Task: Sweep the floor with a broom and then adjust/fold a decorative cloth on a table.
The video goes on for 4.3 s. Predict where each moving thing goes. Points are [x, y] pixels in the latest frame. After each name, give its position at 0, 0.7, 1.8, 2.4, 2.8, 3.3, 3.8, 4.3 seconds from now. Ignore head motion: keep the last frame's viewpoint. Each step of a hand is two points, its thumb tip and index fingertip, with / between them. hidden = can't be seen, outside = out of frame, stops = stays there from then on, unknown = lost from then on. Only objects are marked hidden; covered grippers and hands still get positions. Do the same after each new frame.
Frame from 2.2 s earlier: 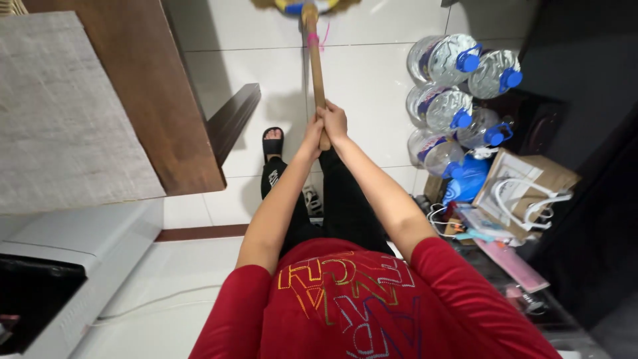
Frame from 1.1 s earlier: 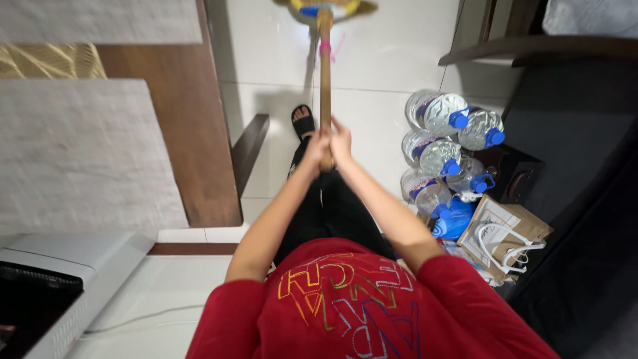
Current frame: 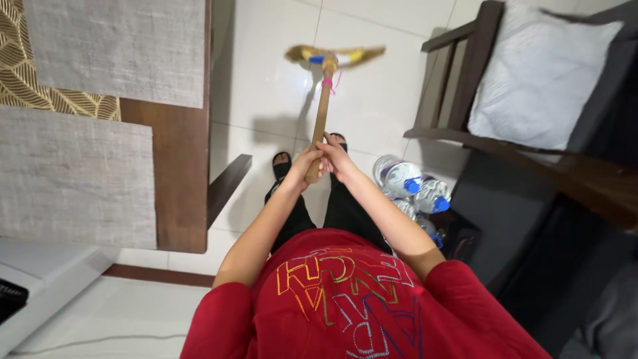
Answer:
wooden-handled soft broom with blue and yellow binding: [327, 84] [328, 91] [239, 246] [188, 288] [172, 309] [178, 299] [163, 285] [171, 298]
left hand: [322, 151]/[324, 148] [337, 147]/[341, 154] [269, 259]/[279, 256] [214, 287]/[223, 282] [195, 306]/[201, 304] [193, 305]/[198, 303] [183, 297]/[188, 294] [176, 309]/[183, 306]
right hand: [320, 141]/[321, 131] [329, 139]/[326, 145] [263, 252]/[267, 250] [211, 293]/[224, 287] [194, 314]/[203, 309] [200, 300]/[206, 298] [190, 286]/[193, 284] [187, 297]/[194, 296]

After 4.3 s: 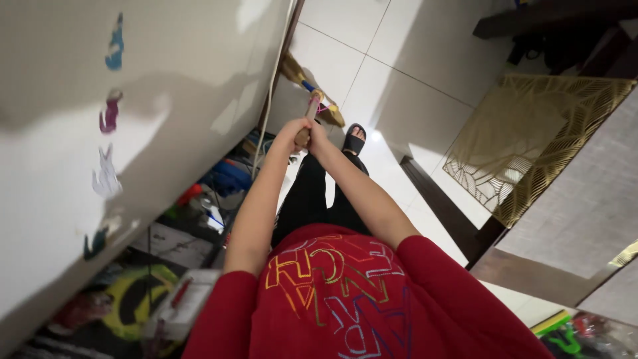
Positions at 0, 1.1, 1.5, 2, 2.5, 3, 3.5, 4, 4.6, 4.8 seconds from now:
wooden-handled soft broom with blue and yellow binding: [315, 102] [311, 97] [362, 108] [344, 82] [369, 87] [337, 53] [376, 75] [381, 78] [346, 16] [357, 29]
left hand: [311, 123]/[310, 128] [315, 129]/[313, 134] [359, 147]/[355, 149] [330, 131]/[333, 131] [356, 124]/[356, 125] [331, 98]/[330, 104] [367, 107]/[361, 113] [355, 122]/[356, 120] [329, 39]/[324, 50] [338, 50]/[333, 59]
right hand: [305, 117]/[301, 122] [307, 117]/[296, 121] [354, 136]/[344, 134] [325, 117]/[322, 117] [350, 115]/[342, 114] [327, 85]/[318, 90] [362, 98]/[353, 96] [355, 109]/[348, 107] [321, 34]/[315, 39] [330, 48]/[324, 50]

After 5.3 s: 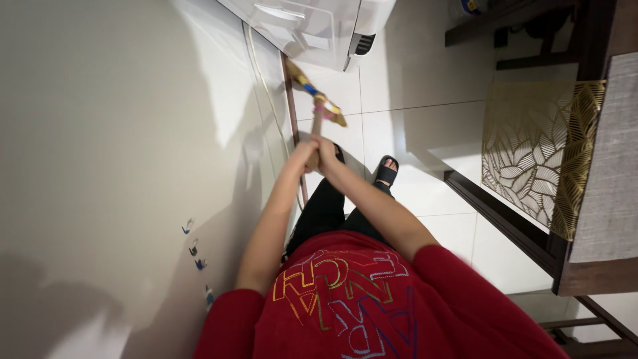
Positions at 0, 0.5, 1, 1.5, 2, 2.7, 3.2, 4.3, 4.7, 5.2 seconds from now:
wooden-handled soft broom with blue and yellow binding: [319, 110] [340, 114] [337, 124] [324, 106] [337, 116] [338, 119] [330, 115] [383, 118] [415, 146] [439, 140]
left hand: [319, 142]/[321, 147] [332, 139]/[336, 139] [330, 164]/[331, 168] [322, 134]/[323, 139] [321, 151]/[321, 157] [321, 150]/[323, 159] [323, 150]/[322, 158] [376, 158]/[365, 162] [383, 139]/[380, 142] [411, 174]/[406, 158]
right hand: [313, 134]/[309, 139] [330, 135]/[322, 131] [325, 153]/[322, 152] [319, 129]/[311, 128] [319, 143]/[317, 142] [316, 145]/[318, 145] [317, 143]/[315, 142] [370, 144]/[366, 146] [400, 179]/[395, 168] [408, 166]/[401, 158]

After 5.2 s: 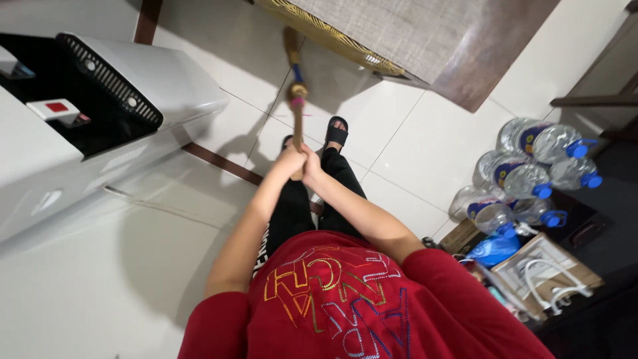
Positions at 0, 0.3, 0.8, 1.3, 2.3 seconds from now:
wooden-handled soft broom with blue and yellow binding: [298, 102] [281, 85] [334, 110] [303, 78] [378, 145]
left hand: [305, 150]/[296, 139] [297, 128]/[286, 126] [322, 132]/[321, 117] [309, 122]/[302, 126] [358, 182]/[357, 181]
right hand: [302, 143]/[291, 144] [292, 122]/[281, 124] [324, 149]/[314, 140] [305, 112]/[297, 115] [354, 173]/[350, 172]

